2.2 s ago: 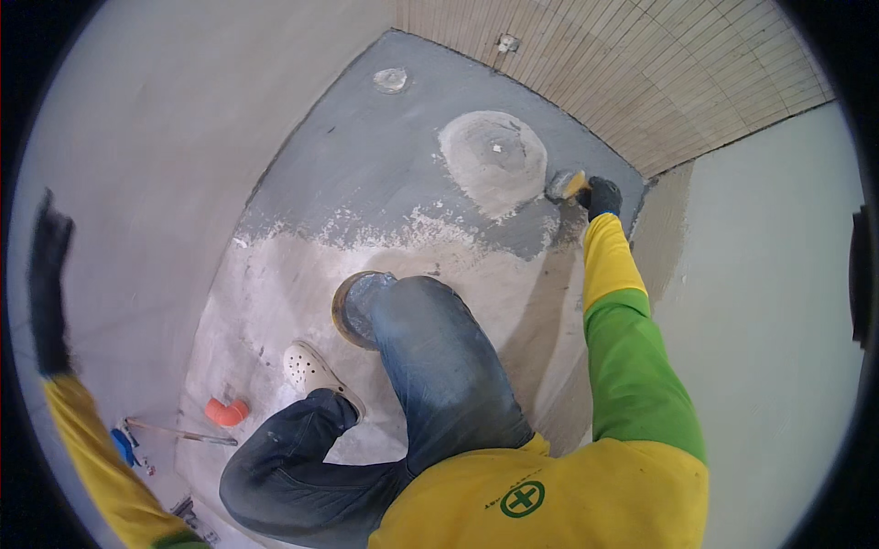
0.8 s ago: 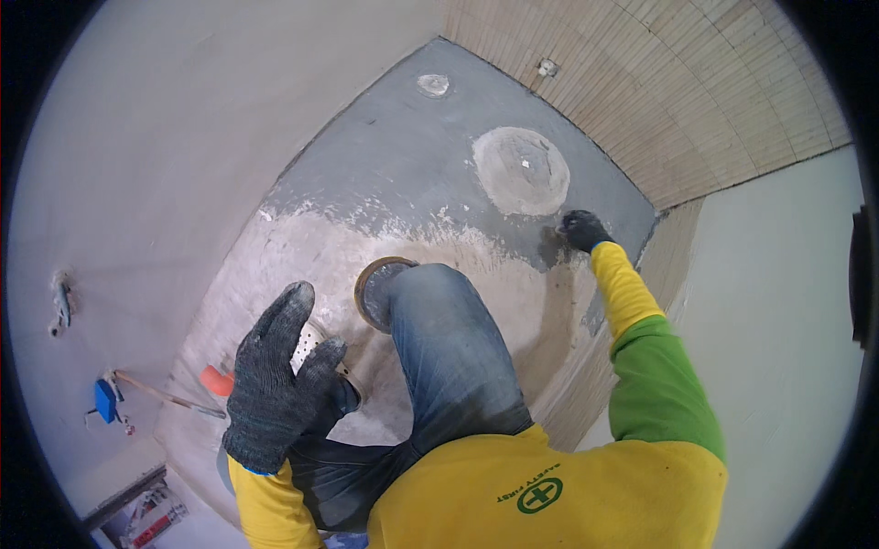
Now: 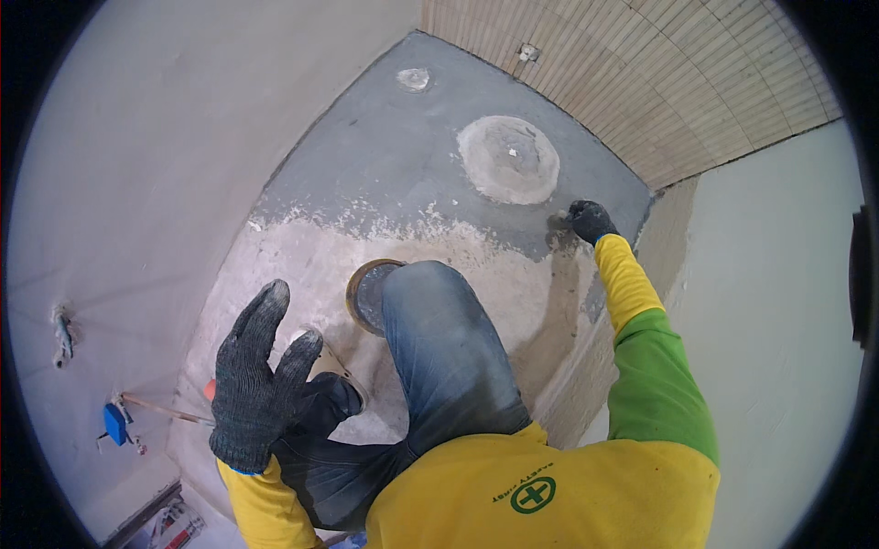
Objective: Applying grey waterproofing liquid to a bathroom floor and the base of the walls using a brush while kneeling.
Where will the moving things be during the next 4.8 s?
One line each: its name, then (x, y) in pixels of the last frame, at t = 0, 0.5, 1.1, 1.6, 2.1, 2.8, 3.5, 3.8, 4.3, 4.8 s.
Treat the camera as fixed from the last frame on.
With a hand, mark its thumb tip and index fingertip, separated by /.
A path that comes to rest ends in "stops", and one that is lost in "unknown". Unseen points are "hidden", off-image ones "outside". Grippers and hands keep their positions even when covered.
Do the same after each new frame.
yellow-handled paint brush: (564, 220) (411, 170) (594, 227) (510, 251) (373, 282) (401, 249) (421, 243) (534, 224) (519, 271) (609, 198)
small yellow bucket: (380, 295) (380, 295) (380, 295) (380, 295) (389, 299) (417, 242) (406, 241) stops
left hand: (311, 347)/(282, 295) (315, 328)/(288, 283) (243, 308)/(223, 275) (285, 290)/(260, 257) (395, 326)/(385, 332) (391, 274)/(375, 265) (163, 289)/(148, 268) (158, 326)/(155, 312) (153, 322)/(152, 306) (152, 335)/(151, 320)
right hand: (567, 216)/(568, 213) (413, 184)/(408, 175) (589, 230)/(590, 229) (521, 236)/(518, 236) (364, 261)/(366, 256) (408, 249)/(399, 244) (443, 227)/(434, 221) (569, 215)/(560, 207) (536, 270)/(534, 270) (609, 203)/(611, 205)

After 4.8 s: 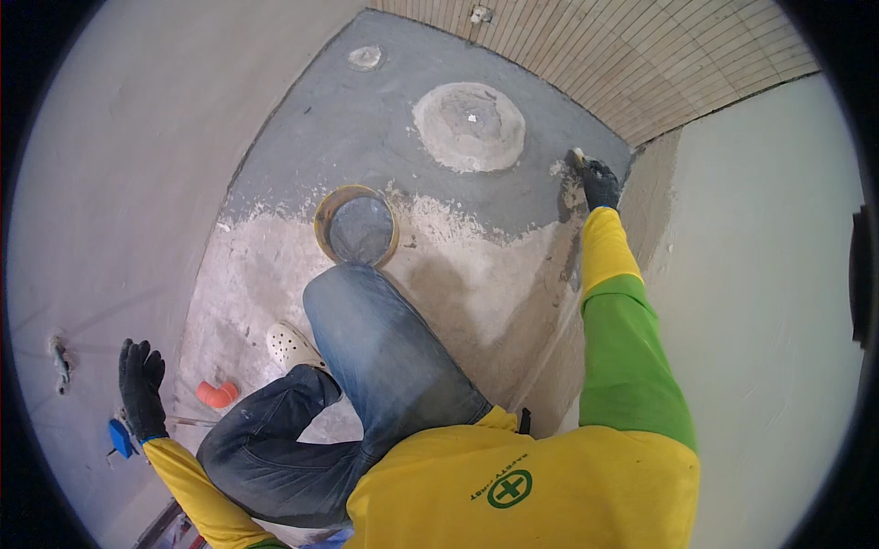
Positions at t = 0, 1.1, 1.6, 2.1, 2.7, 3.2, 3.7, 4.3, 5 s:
yellow-handled paint brush: (577, 159) (579, 213) (545, 215) (475, 249) (338, 235) (542, 214) (600, 218) (570, 227) (611, 199)
left hand: (132, 356)/(130, 341) (135, 318)/(134, 302) (136, 314)/(134, 295) (196, 291)/(190, 271) (200, 295)/(195, 278) (179, 307)/(176, 289) (184, 298)/(181, 280) (180, 298)/(178, 281) (176, 321)/(173, 305)
right hand: (577, 164)/(580, 166) (591, 205)/(592, 198) (553, 214)/(560, 219) (498, 227)/(496, 224) (345, 232)/(344, 222) (573, 204)/(565, 201) (604, 218)/(602, 222) (580, 221)/(584, 221) (614, 202)/(619, 191)

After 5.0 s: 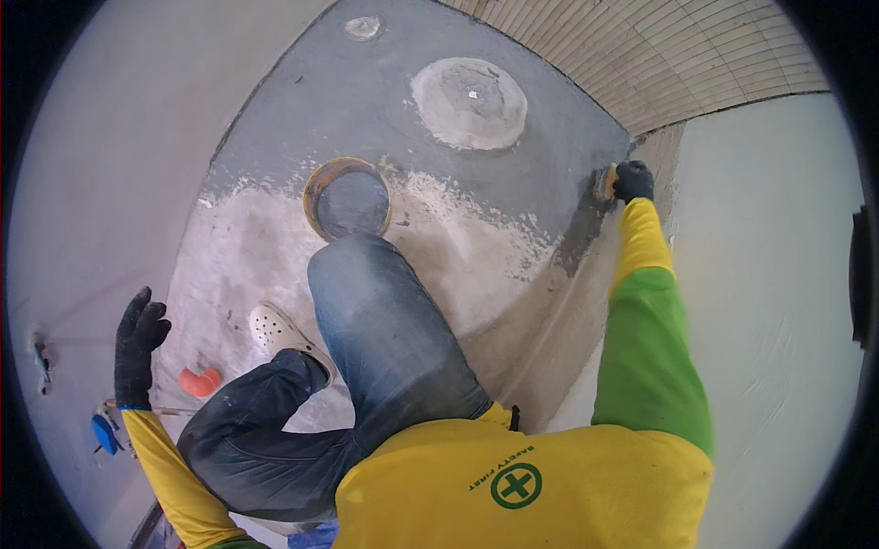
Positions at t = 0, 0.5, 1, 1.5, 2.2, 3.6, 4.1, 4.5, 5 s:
yellow-handled paint brush: (608, 181) (565, 266) (559, 201) (528, 169) (540, 217) (578, 273) (563, 262) (560, 264) (568, 272)
left hand: (153, 310)/(150, 292) (149, 285)/(148, 262) (152, 299)/(150, 281) (146, 287)/(146, 269) (153, 270)/(152, 251) (158, 266)/(159, 247) (166, 255)/(167, 236) (175, 263)/(174, 249) (164, 293)/(165, 282)
right hand: (612, 184)/(616, 174) (578, 249)/(582, 247) (575, 185)/(573, 188) (542, 164)/(537, 167) (520, 219)/(522, 215) (582, 251)/(585, 250) (591, 253)/(590, 248) (589, 270)/(593, 266) (526, 292)/(533, 295)

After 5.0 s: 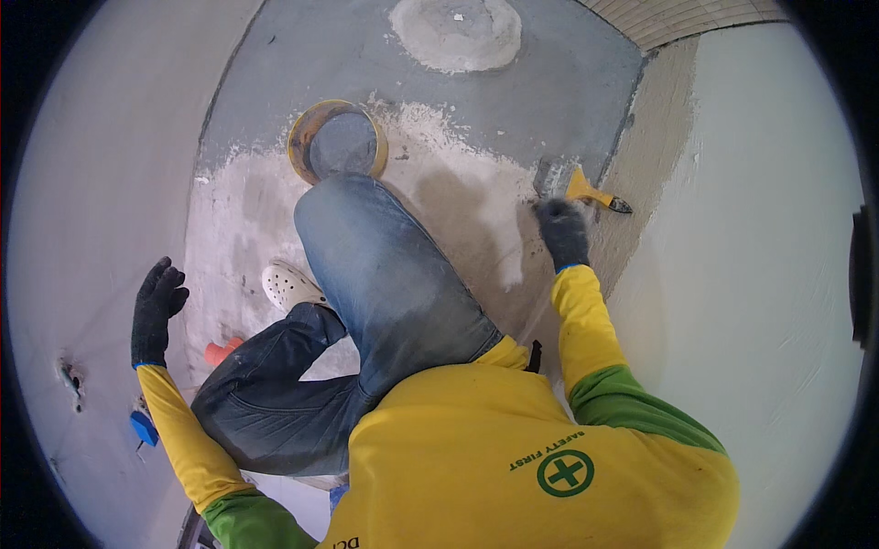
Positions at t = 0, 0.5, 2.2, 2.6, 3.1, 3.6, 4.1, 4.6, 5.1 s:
left hand: (170, 273)/(171, 262) (173, 256)/(174, 242) (223, 469)/(221, 461) (345, 412)/(336, 413) (205, 241)/(191, 226) (240, 77)/(244, 59) outside (207, 161)/(206, 143) (307, 406)/(297, 401)
right hand: (534, 214)/(542, 217) (502, 257)/(506, 264) (196, 264)/(203, 263) (259, 165)/(264, 165) (492, 98)/(479, 92) (608, 238)/(600, 233) (615, 306)/(607, 301) (588, 228)/(581, 226) (608, 186)/(597, 194)

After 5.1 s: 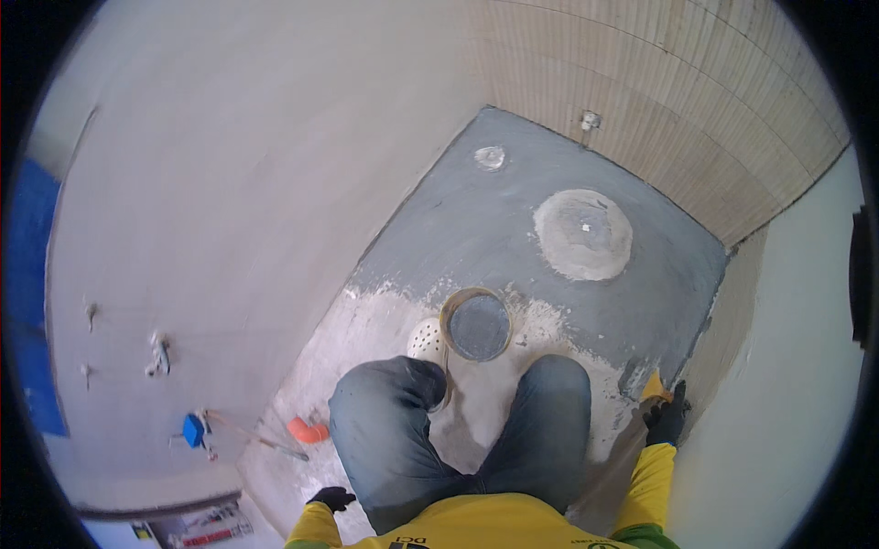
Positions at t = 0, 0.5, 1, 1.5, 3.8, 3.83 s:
yellow-handled paint brush: (652, 388) (653, 380) (649, 381) (600, 471) (498, 444) (489, 432)
small yellow bucket: (477, 324) (477, 324) (477, 324) (477, 324) (335, 388) (325, 387)
left hand: (354, 503)/(344, 496) (336, 522)/(322, 517) (201, 319)/(186, 298) (204, 248)/(174, 215) (353, 410)/(349, 404) (338, 408)/(339, 403)
right hand: (679, 387)/(670, 393) (680, 377)/(672, 390) (652, 381)/(654, 379) (623, 486)/(617, 484) (507, 465)/(523, 443) (497, 453)/(511, 433)

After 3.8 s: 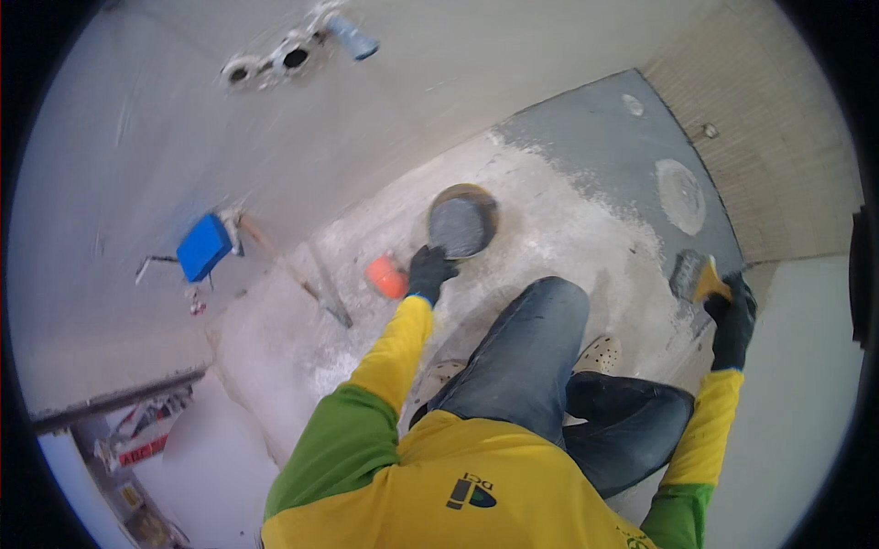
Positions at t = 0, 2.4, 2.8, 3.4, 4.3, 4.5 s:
yellow-handled paint brush: (707, 281) (437, 218) (439, 230) (433, 218) (640, 198) (554, 197)
small yellow bucket: (463, 221) (438, 225) stops
right hand: (738, 285)/(733, 278) (447, 224)/(440, 219) (445, 243)/(440, 235) (437, 234)/(432, 228) (640, 196)/(640, 198) (549, 203)/(551, 199)

